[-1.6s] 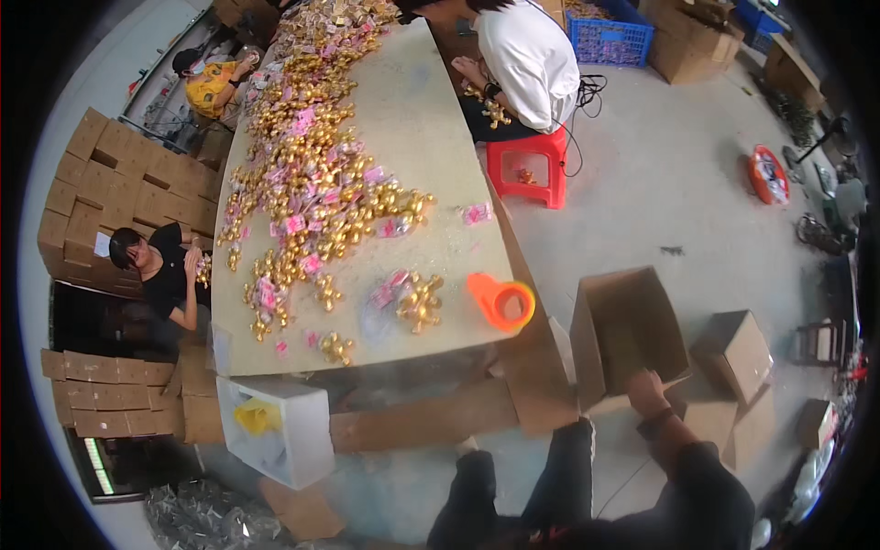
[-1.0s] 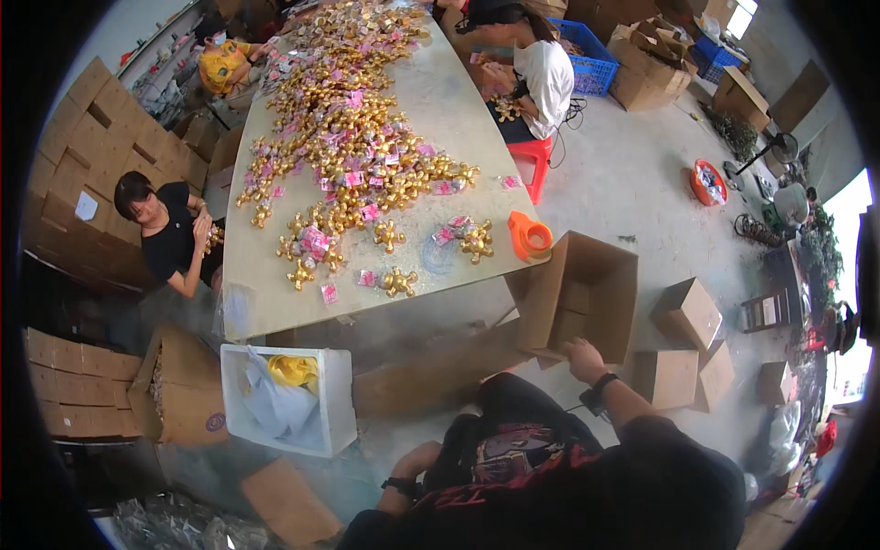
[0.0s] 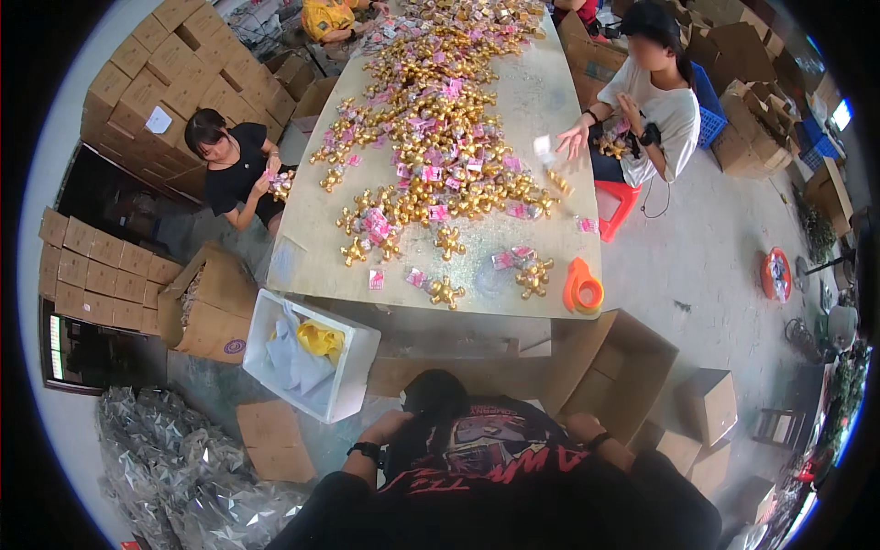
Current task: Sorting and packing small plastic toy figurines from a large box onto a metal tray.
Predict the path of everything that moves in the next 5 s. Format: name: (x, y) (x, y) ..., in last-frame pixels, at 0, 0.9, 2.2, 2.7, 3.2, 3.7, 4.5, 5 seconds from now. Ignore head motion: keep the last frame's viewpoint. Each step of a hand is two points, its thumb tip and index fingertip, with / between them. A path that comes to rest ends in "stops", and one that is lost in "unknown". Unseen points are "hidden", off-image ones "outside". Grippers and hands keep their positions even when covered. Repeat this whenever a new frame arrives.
small open cardboard box: (612, 371) (612, 371) (614, 380) (593, 368) (578, 375) stops
bunch of gold bear figurines with pink tags: (369, 234) (365, 226) (618, 373) (588, 384) stops
left hand: (411, 415)/(413, 421) (388, 229)/(371, 225) (616, 356)/(630, 335) (570, 345)/(578, 351) (378, 399)/(376, 401) (403, 430)/(402, 427) (366, 453)/(372, 453) (378, 459)/(383, 462)
right hand: (573, 435)/(570, 430) (606, 429)/(615, 424) (615, 439)/(620, 435) (616, 430)/(619, 433) (589, 390)/(594, 398) (575, 353)/(583, 372) (527, 276)/(548, 257) (545, 254)/(543, 252)

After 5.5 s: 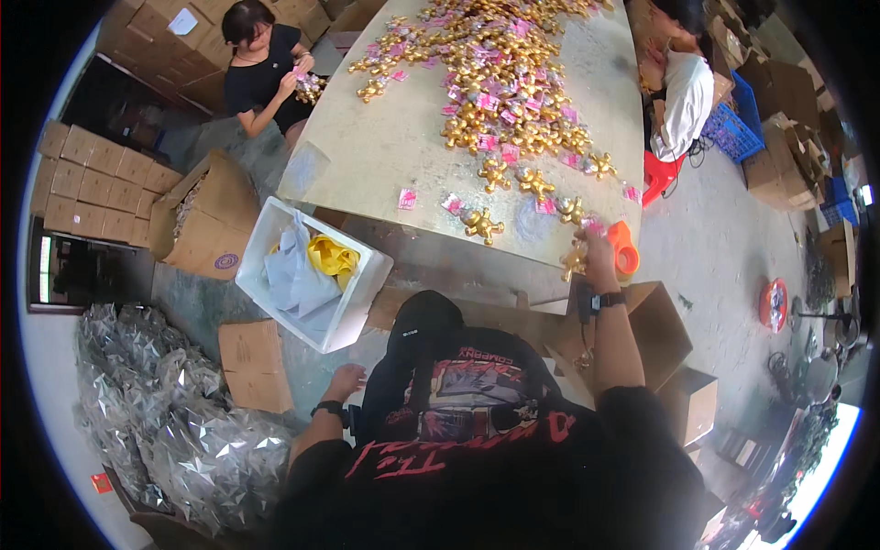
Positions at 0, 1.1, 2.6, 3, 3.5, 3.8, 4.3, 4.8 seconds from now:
gold bear figurine with pink tag: (575, 260) (528, 316) (526, 304) (574, 308) (567, 307) (564, 303) (561, 301) (556, 296)
left hand: (359, 367)/(364, 370) (398, 325)/(399, 328) (486, 300)/(503, 269) (532, 308)/(543, 282) (523, 301)/(531, 273) (516, 299)/(526, 267) (513, 300)/(521, 266) (509, 292)/(515, 257)
right hand: (582, 235)/(579, 236) (512, 307)/(521, 297) (503, 312)/(512, 279) (545, 316)/(555, 288) (538, 309)/(542, 285) (535, 309)/(540, 278) (534, 308)/(539, 273) (530, 301)/(540, 265)

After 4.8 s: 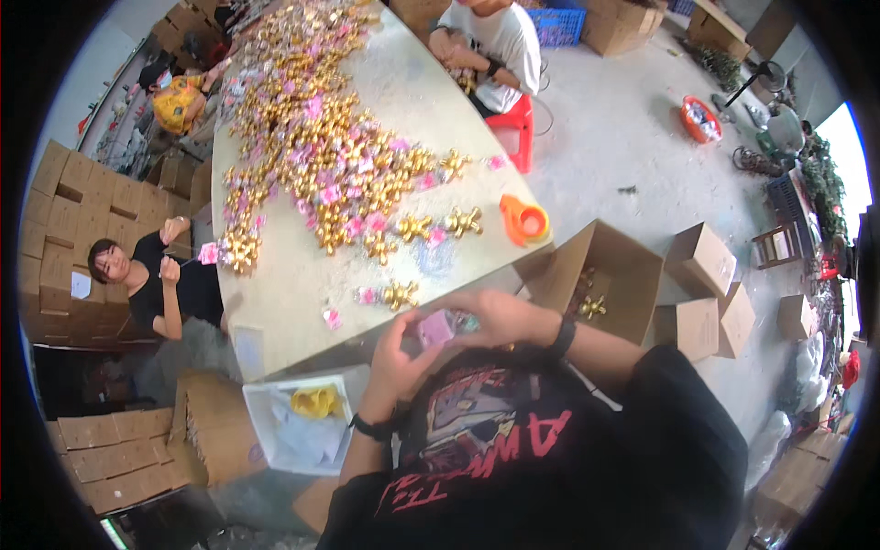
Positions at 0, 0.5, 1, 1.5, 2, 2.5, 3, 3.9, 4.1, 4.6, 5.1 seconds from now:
gold bear figurine with pink tag: (467, 326) (471, 326) (468, 330) (467, 327) (468, 331) (457, 323) (458, 339) (454, 339) (460, 337) stops
left hand: (438, 345)/(422, 316) (436, 344)/(426, 318) (436, 350)/(426, 328) (428, 349)/(420, 327) (425, 342)/(426, 331) (428, 340)/(426, 332) (428, 341)/(429, 333) (422, 334)/(439, 340) (428, 332)/(441, 335) stops
right hand: (453, 344)/(440, 309) (453, 346)/(438, 313) (449, 354)/(434, 323) (447, 352)/(437, 321) (447, 349)/(439, 325) (446, 344)/(439, 315) (448, 344)/(444, 323) (450, 334)/(447, 326) (452, 331)/(449, 328) (452, 335)/(451, 332) (452, 334)/(449, 336)

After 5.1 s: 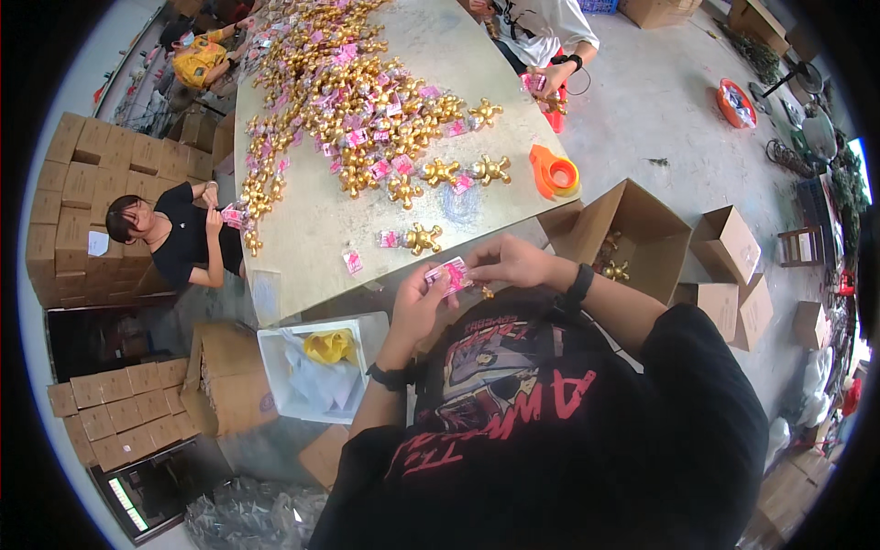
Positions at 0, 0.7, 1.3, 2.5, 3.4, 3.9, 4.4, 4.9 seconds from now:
small open cardboard box: (633, 241) (633, 241) (633, 241) (633, 241) (633, 241) (633, 241) (633, 241) (638, 268)
gold bear figurine with pink tag: (483, 290) (487, 293) (487, 291) (446, 110) (446, 110) (446, 110) (446, 110) hidden
pink tag: hidden hidden (450, 280) (473, 94) (468, 89) (482, 104) (572, 395) hidden
left hand: (447, 273)/(455, 276) (451, 278)/(457, 280) (450, 281)/(455, 279) (446, 401)/(451, 403) (456, 436)/(462, 438) (435, 374)/(435, 374) (550, 398)/(554, 394) (606, 302)/(601, 300)
right hand: (474, 276)/(470, 278) (474, 279)/(472, 282) (473, 279)/(470, 280) (482, 111)/(488, 106) (472, 90)/(474, 87) (484, 106)/(477, 113) (578, 399)/(576, 390) (669, 376)/(678, 368)

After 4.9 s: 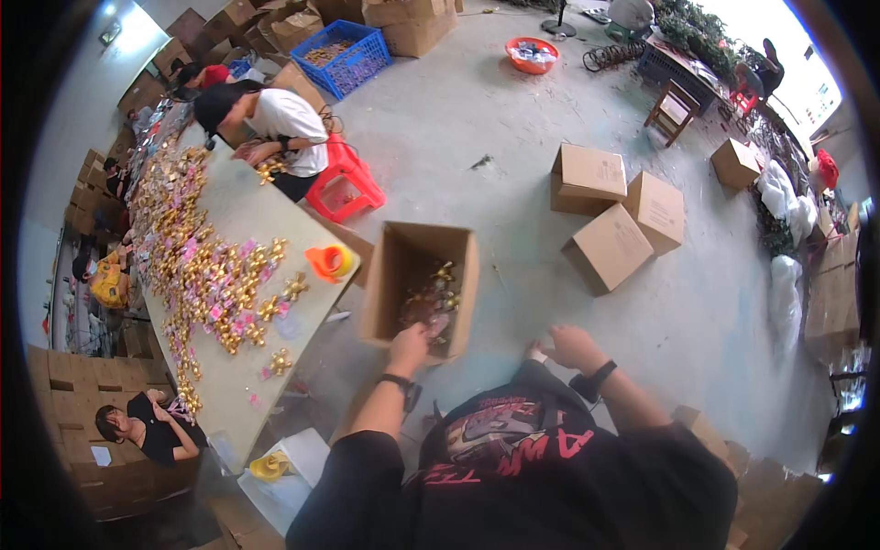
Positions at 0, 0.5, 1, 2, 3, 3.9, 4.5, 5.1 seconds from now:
small open cardboard box: (419, 289) (413, 316) (396, 269) (373, 109) hidden hidden hidden hidden
bunch of gold bear figurines with pink tags: (432, 302) (412, 322) hidden hidden hidden hidden hidden hidden
gold bear figurine with silver ball: hidden hidden hidden hidden hidden (390, 30) outside outside
left hand: (429, 331)/(427, 332) (412, 370)/(410, 376) (334, 282)/(328, 286) (383, 106)/(382, 114) outside (386, 25)/(387, 26) outside outside
right hand: (543, 351)/(554, 336) (583, 272)/(589, 266) (588, 187)/(595, 190) (522, 33)/(525, 38) outside outside/(424, 2) outside outside

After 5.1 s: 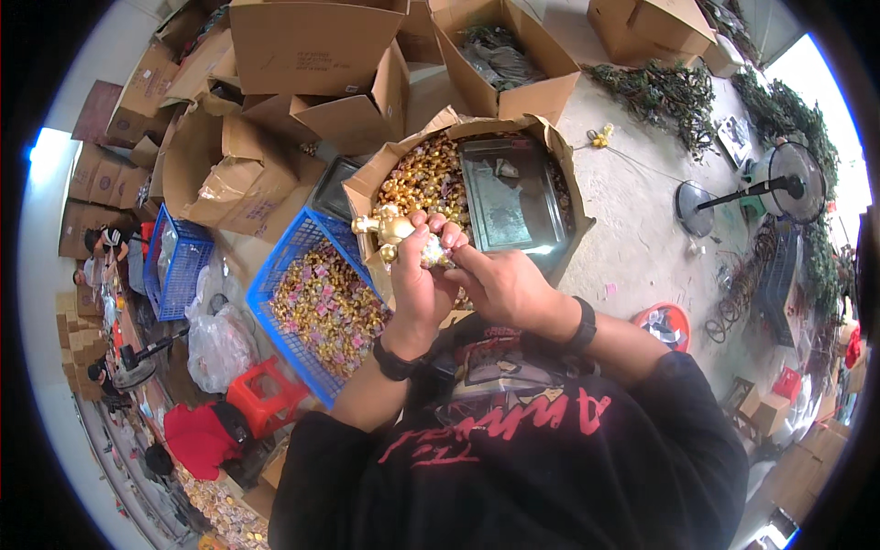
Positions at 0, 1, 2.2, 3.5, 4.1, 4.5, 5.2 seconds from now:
pink tag: (458, 261) hidden (504, 235) (442, 243) (444, 243) (499, 200) (518, 259)
gold bear figurine with silver ball: (390, 230) (396, 236) (506, 214) (431, 226) (430, 220) (481, 179) (514, 231)
metal tray: (512, 199) (512, 199) (512, 199) (429, 245) (422, 245) (479, 198) (488, 232)
loose pink tags: hidden hidden hidden (518, 270) (532, 205) (604, 150) (544, 196)
left hand: (420, 227)/(424, 224) (441, 231)/(434, 229) (481, 279)/(477, 280) (368, 324)/(367, 330) (382, 329)/(375, 335) (454, 289)/(454, 290) (423, 318)/(418, 323)
right hand: (455, 277)/(459, 259) (459, 277)/(468, 268) (523, 259)/(523, 268) (521, 276)/(527, 268) (538, 198)/(540, 202) (612, 139)/(613, 139) (542, 203)/(546, 199)

